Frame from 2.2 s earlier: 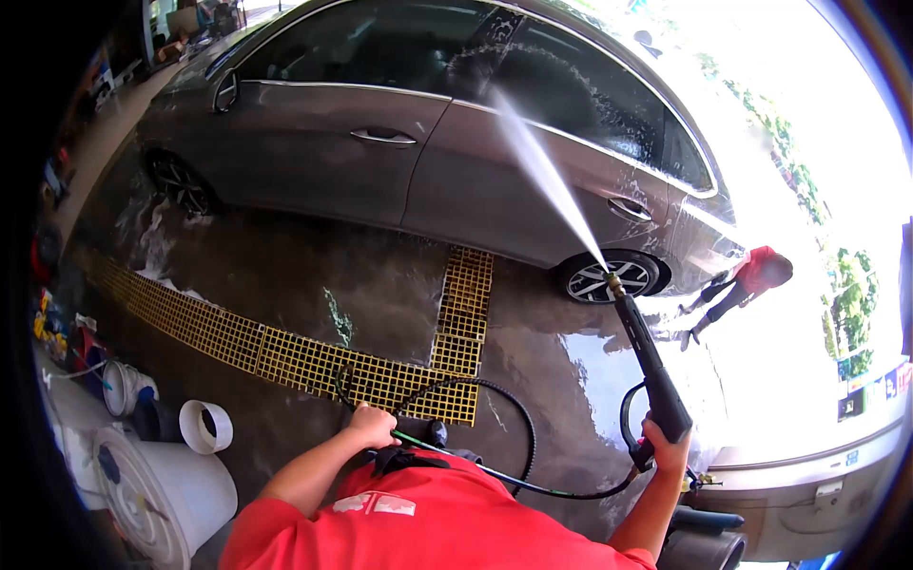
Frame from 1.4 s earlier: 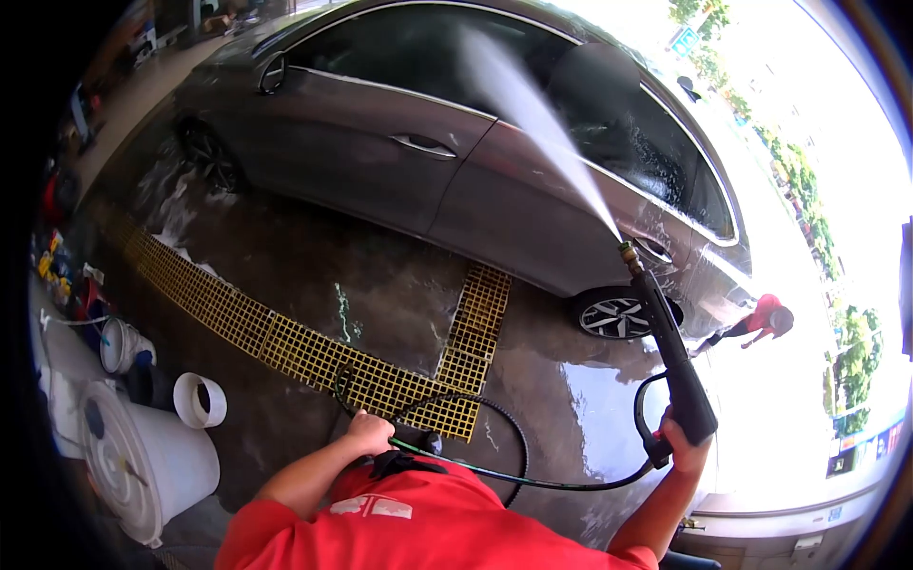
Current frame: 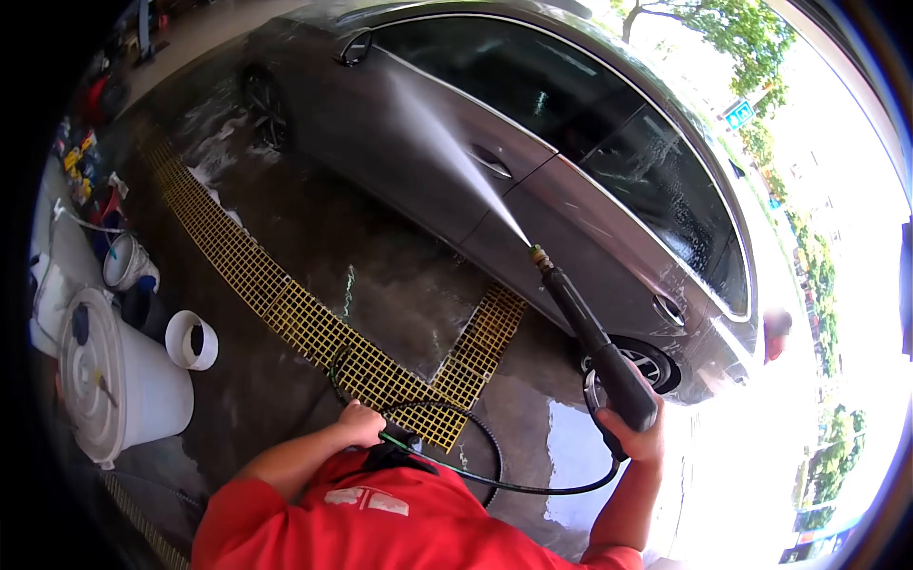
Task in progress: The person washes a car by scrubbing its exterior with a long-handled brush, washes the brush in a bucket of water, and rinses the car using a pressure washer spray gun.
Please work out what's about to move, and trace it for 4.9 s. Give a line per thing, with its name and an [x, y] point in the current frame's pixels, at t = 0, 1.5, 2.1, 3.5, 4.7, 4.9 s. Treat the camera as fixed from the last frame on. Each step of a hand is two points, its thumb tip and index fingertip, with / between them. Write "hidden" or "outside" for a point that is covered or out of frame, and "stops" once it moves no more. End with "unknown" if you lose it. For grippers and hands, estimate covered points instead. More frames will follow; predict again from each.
black pressure washer spray gun: [599, 349] [596, 331] [573, 343] [299, 234] [548, 430] [587, 417]
black and green pressure hose: [485, 482] [483, 474] [476, 480] [397, 436] [394, 451] [417, 462]
left hand: [382, 446]/[373, 434] [380, 443]/[373, 433] [381, 447]/[371, 436] [321, 453]/[308, 446] [363, 443]/[352, 431] [362, 442]/[349, 430]
right hand: [600, 417]/[618, 365] [602, 414]/[621, 350] [578, 420]/[596, 363] [306, 267]/[309, 229] [534, 439]/[546, 424] [573, 430]/[579, 433]

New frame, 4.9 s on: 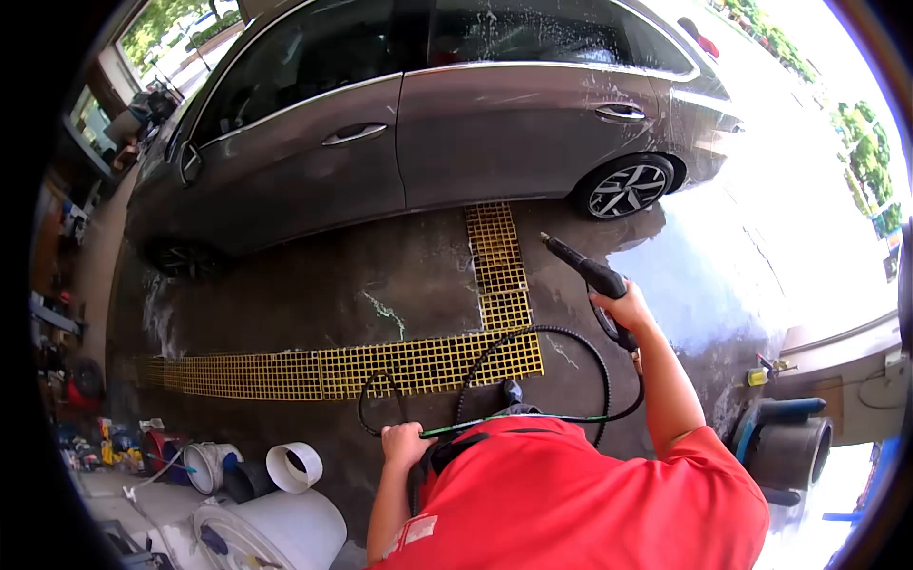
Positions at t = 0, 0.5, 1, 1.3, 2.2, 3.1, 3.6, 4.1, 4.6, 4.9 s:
black pressure washer spray gun: [596, 275] [532, 282] [541, 295] [570, 295] [591, 297] [599, 301] [598, 301] [593, 301] [595, 307] [596, 310]
black and green pressure hose: [492, 420] [459, 426] [453, 434] [459, 432] [487, 428] [492, 430] [475, 435] stops
left hand: [437, 439]/[420, 438] [426, 436]/[419, 434] [418, 447]/[418, 441] [428, 443]/[426, 439] [451, 446]/[435, 442] [450, 446]/[437, 443] [437, 447]/[436, 441] [441, 447]/[437, 444] [448, 450]/[439, 445] [452, 452]/[440, 445]
right hand: [592, 297]/[602, 295] [539, 312]/[540, 281] [547, 325]/[549, 295] [574, 321]/[578, 293] [591, 318]/[593, 295] [598, 325]/[602, 298] [598, 327]/[603, 300] stops

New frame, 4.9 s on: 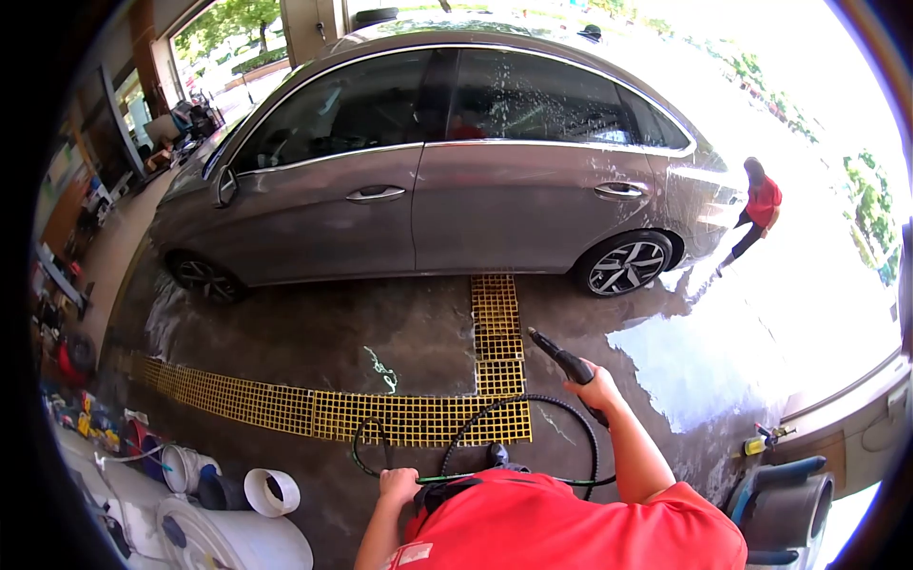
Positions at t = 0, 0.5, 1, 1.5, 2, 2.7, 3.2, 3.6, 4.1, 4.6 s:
black pressure washer spray gun: [569, 365] [564, 362] [566, 362] [563, 363] [562, 364] [570, 361] [589, 346] [600, 325] [618, 254] [648, 156]
black and green pressure hose: [456, 477] [460, 477] [457, 476] [462, 475] [462, 475] [464, 475] [482, 473] [488, 476] [498, 442] [534, 385]
left hand: [426, 488]/[416, 481] [428, 486]/[416, 481] [425, 485]/[414, 480] [420, 484]/[416, 480] [424, 486]/[416, 482] [425, 485]/[415, 479] [423, 487]/[410, 482] [420, 495]/[405, 493] [384, 448]/[369, 447] [421, 390]/[406, 387]
right hand: [567, 385]/[574, 362] [566, 386]/[572, 362] [565, 384]/[572, 362] [561, 386]/[568, 361] [560, 386]/[567, 362] [567, 382]/[574, 358] [581, 369]/[590, 346] [590, 349]/[601, 333] [615, 295]/[624, 297] [648, 191]/[657, 191]

